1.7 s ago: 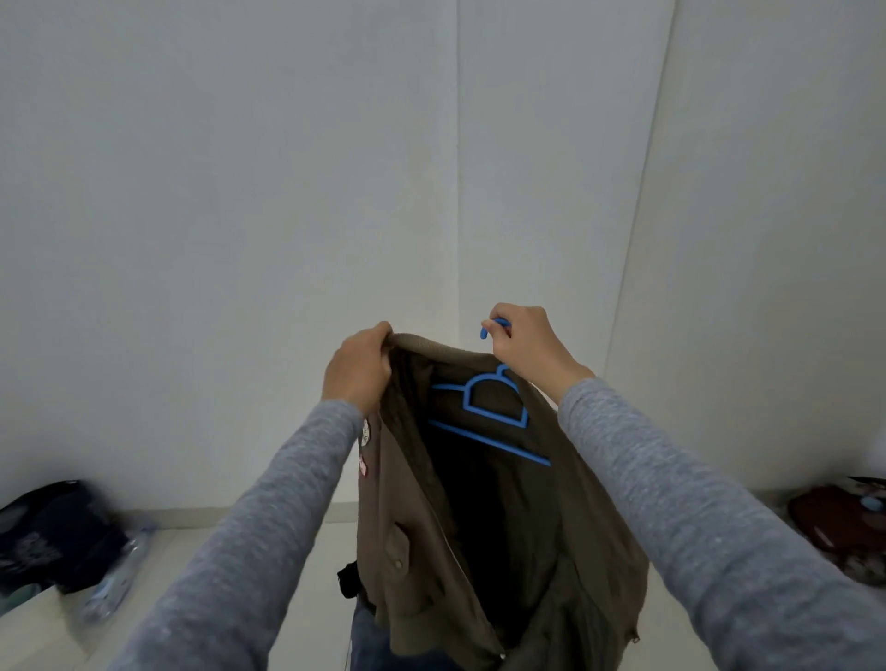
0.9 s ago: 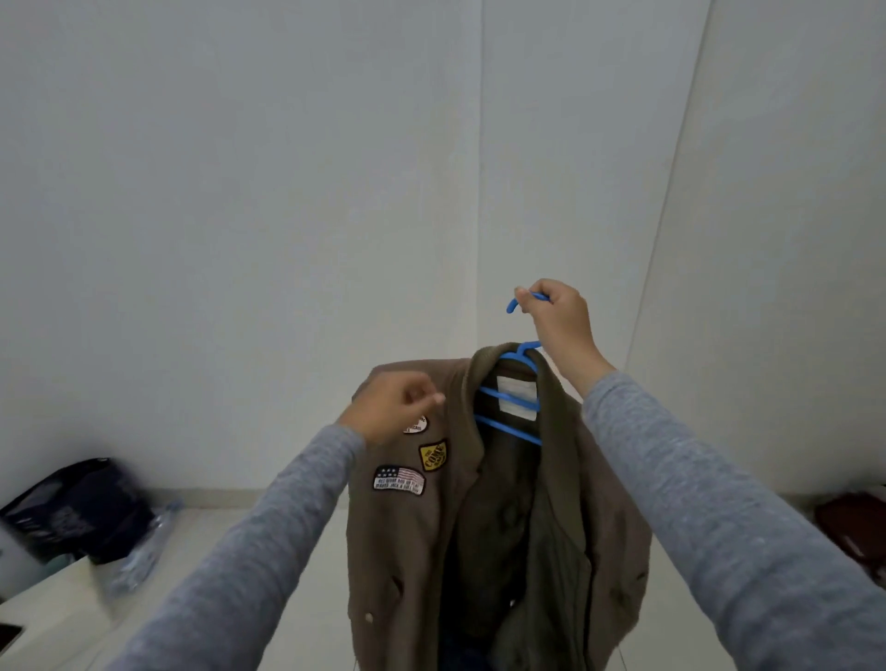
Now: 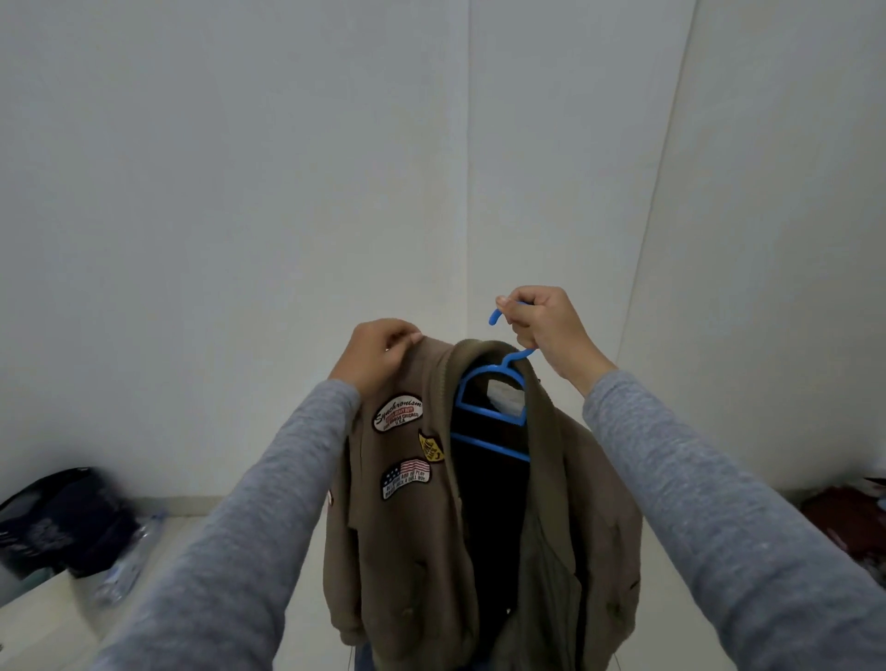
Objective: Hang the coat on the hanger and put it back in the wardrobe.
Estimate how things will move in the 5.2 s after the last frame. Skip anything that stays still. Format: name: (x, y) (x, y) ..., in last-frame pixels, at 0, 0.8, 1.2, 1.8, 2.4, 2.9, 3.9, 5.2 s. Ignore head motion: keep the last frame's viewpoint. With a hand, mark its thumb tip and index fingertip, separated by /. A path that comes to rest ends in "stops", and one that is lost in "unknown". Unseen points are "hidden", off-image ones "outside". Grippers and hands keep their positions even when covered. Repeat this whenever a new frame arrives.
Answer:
olive-brown jacket with patches: (482, 512) (483, 513) (442, 476) (451, 479) (436, 486) (452, 489) (453, 490) (500, 500)
blue plastic hanger: (493, 393) (500, 373) (444, 319) (400, 328) (444, 333) (455, 332) (470, 343) (518, 354)
left hand: (415, 337)/(419, 340) (450, 365)/(450, 368) (393, 327)/(393, 328) (353, 333)/(350, 345) (397, 335)/(394, 340) (411, 332)/(407, 338) (418, 340)/(425, 333) (480, 337)/(464, 355)
right hand: (498, 299)/(506, 321) (508, 290)/(507, 300) (550, 390)/(575, 377) (582, 297)/(586, 323) (493, 333)/(506, 345) (479, 309)/(489, 323) (464, 243)/(466, 247) (497, 245)/(494, 263)

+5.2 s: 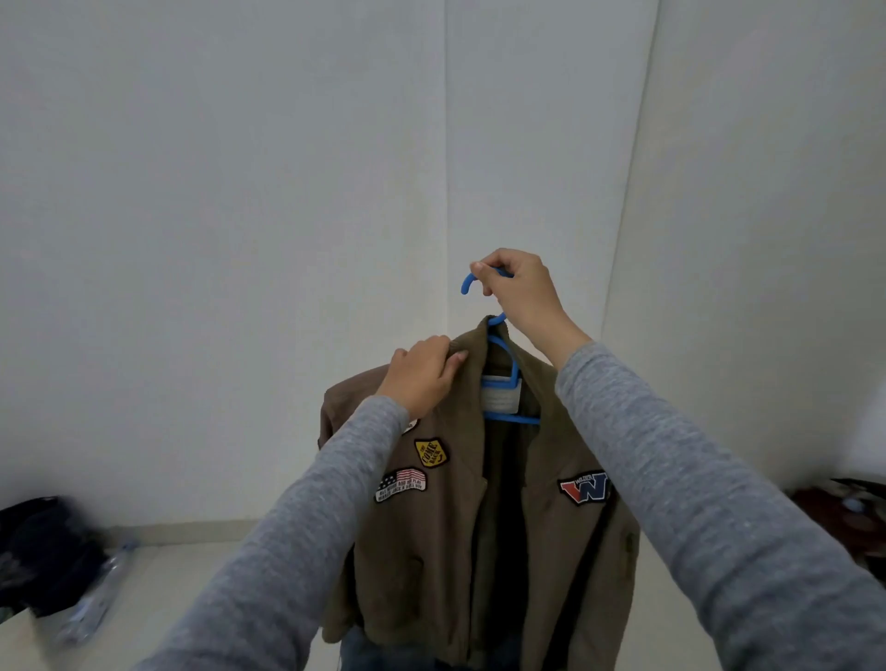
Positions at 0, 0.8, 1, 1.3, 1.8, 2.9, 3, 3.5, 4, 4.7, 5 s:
olive-brown jacket with patches: (485, 505) (457, 446) (449, 447) (438, 455) (407, 462) (392, 503) (397, 512) (484, 565) outside hidden hidden
blue plastic hanger: (498, 364) (446, 284) (437, 291) (439, 302) (394, 302) (404, 359) (410, 375) (509, 427) outside hidden hidden
left hand: (462, 349)/(447, 366) (392, 278)/(393, 304) (385, 286)/(386, 311) (387, 292)/(387, 318) (339, 291)/(339, 318) (366, 337)/(361, 358) (374, 355)/(369, 374) (457, 418)/(459, 424) outside unknown
right hand: (476, 262)/(473, 278) (482, 355)/(515, 358) (503, 344)/(503, 359) (449, 373)/(460, 398) (536, 359)/(539, 370) (421, 357)/(429, 372) (425, 372)/(435, 386) (529, 427)/(540, 444) outside unknown

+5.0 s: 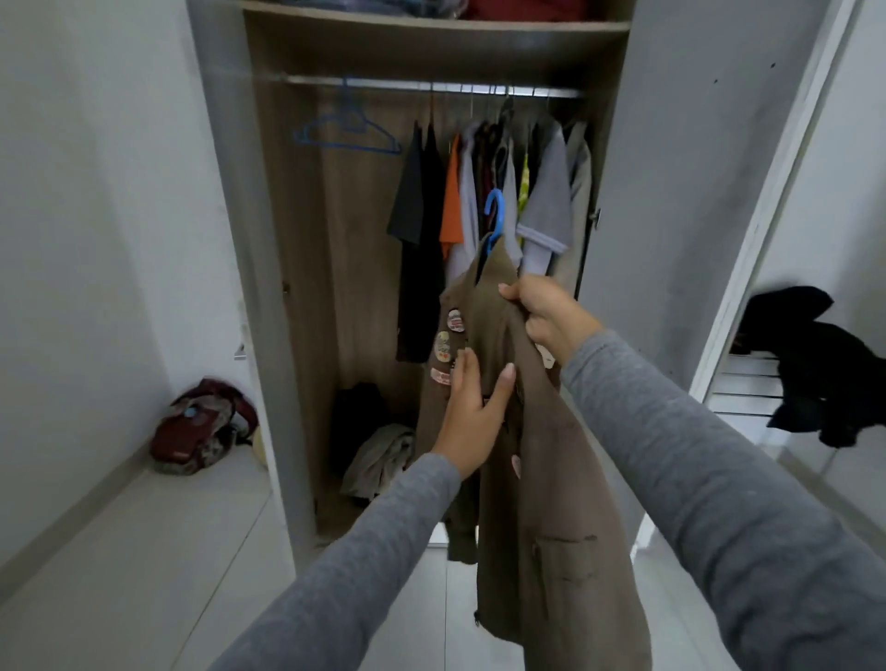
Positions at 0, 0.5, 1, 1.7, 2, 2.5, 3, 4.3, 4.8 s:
olive-brown jacket with patches: (519, 470) (436, 408) (385, 282) (377, 169) (385, 155) (381, 165) (372, 165) (409, 205) (409, 205)
blue plastic hanger: (489, 249) (447, 218) (385, 164) (388, 88) (394, 79) (394, 91) hidden (394, 92) (394, 92)
blue plastic hanger: (350, 125) (350, 125) (350, 125) (350, 125) (350, 125) (350, 125) (350, 125) (341, 137) (380, 181)
left hand: (516, 368)/(472, 345) (453, 350)/(437, 329) (402, 270)/(391, 253) (383, 173)/(379, 164) (392, 159)/(392, 148) (398, 165)/(399, 151) (352, 159)/(365, 166) (332, 173)/(331, 164) (360, 217)/(359, 206)
right hand: (504, 298)/(494, 291) (428, 277)/(431, 272) (373, 215)/(373, 216) (373, 122)/(376, 124) (384, 114)/(388, 115) (391, 126)/(393, 127) (381, 96)/(378, 89) (346, 177)/(349, 171) (383, 185)/(381, 193)

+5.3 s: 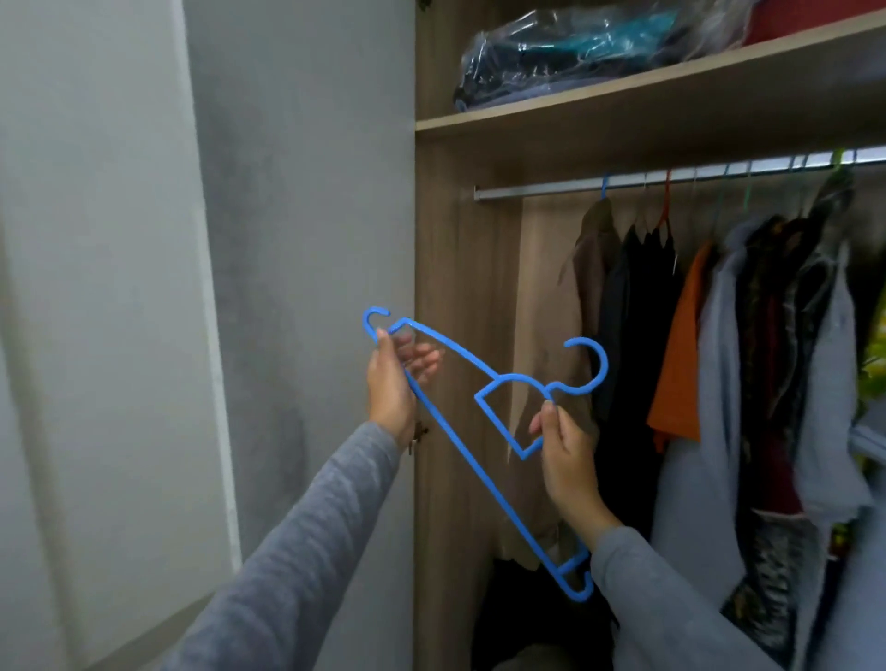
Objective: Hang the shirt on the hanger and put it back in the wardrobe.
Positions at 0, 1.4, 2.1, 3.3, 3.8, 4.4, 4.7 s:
blue plastic hanger: (509, 411) hidden outside outside outside outside outside

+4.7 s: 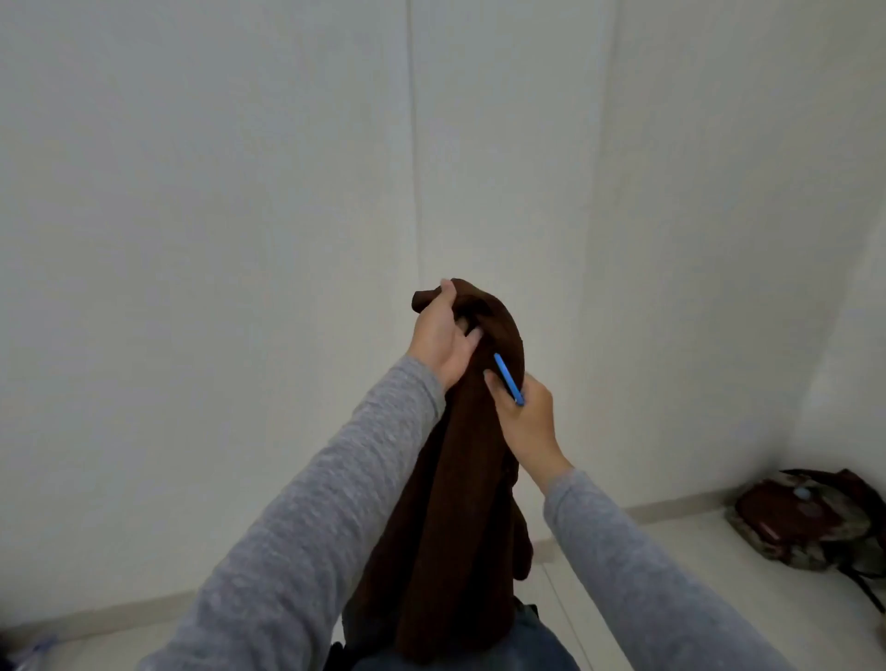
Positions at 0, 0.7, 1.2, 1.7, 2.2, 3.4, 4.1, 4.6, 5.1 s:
blue plastic hanger: (509, 380) (567, 397) (671, 449) (680, 509) (626, 434) (633, 375) (583, 437) (586, 429) (577, 487)
dark brown long-sleeved shirt: (450, 491) (510, 556) (595, 617) (591, 629) (541, 612) (538, 599) (537, 591) (502, 592) (508, 599)
left hand: (451, 278)/(477, 284) (428, 560)/(387, 534) (464, 531)/(465, 531) (509, 466)/(509, 474) (525, 441)/(520, 461) (535, 379)/(540, 399) (440, 372)/(449, 394) (479, 353)/(489, 373) (414, 428)/(419, 434)
right hand: (484, 370)/(489, 393) (554, 353)/(539, 369) (678, 409)/(663, 413) (668, 509)/(662, 512) (642, 407)/(637, 406) (663, 373)/(667, 368) (614, 425)/(613, 427) (614, 414)/(625, 421) (612, 482)/(605, 489)

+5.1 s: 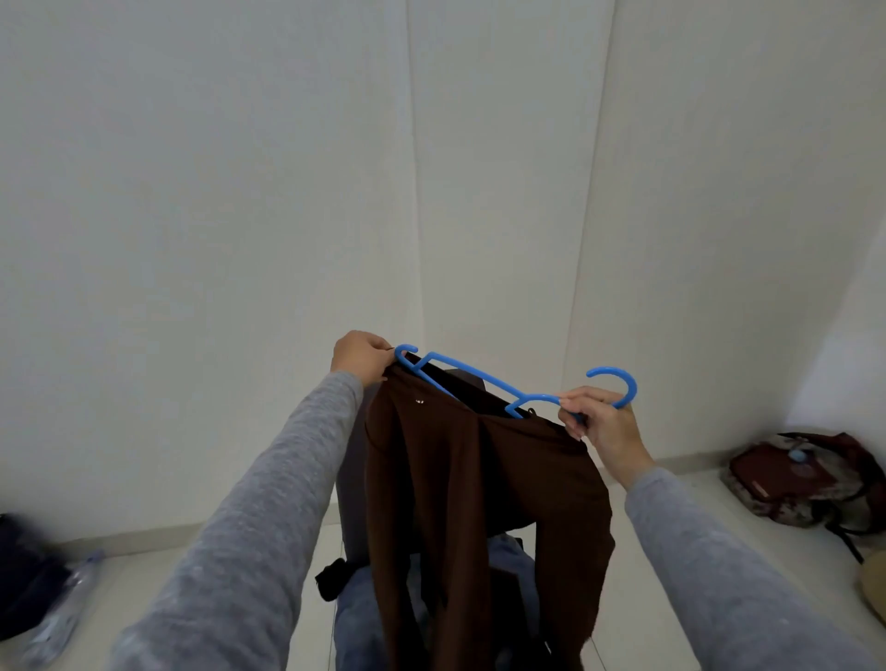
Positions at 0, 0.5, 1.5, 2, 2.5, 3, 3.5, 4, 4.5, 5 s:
blue plastic hanger: (532, 408) (533, 423) (536, 367) (550, 344) (570, 332) (567, 351) (575, 349) (564, 344) (586, 345) (579, 356)
dark brown long-sleeved shirt: (478, 512) (484, 524) (507, 517) (494, 492) (521, 493) (517, 512) (519, 512) (523, 520) (520, 508) (520, 518)
left hand: (393, 357)/(396, 361) (417, 359)/(409, 365) (399, 400)/(397, 387) (362, 332)/(395, 325) (434, 363)/(428, 337) (428, 341)/(451, 335) (469, 340)/(478, 350) (496, 360)/(488, 336) (396, 362)/(401, 357) (397, 362)/(428, 360)
right hand: (564, 405)/(555, 409) (560, 419)/(560, 428) (560, 309)/(562, 331) (579, 281)/(582, 306) (611, 261)/(606, 284) (615, 279)/(604, 300) (617, 273)/(607, 297) (600, 267)/(593, 297) (638, 270)/(626, 294) (624, 281)/(614, 307)

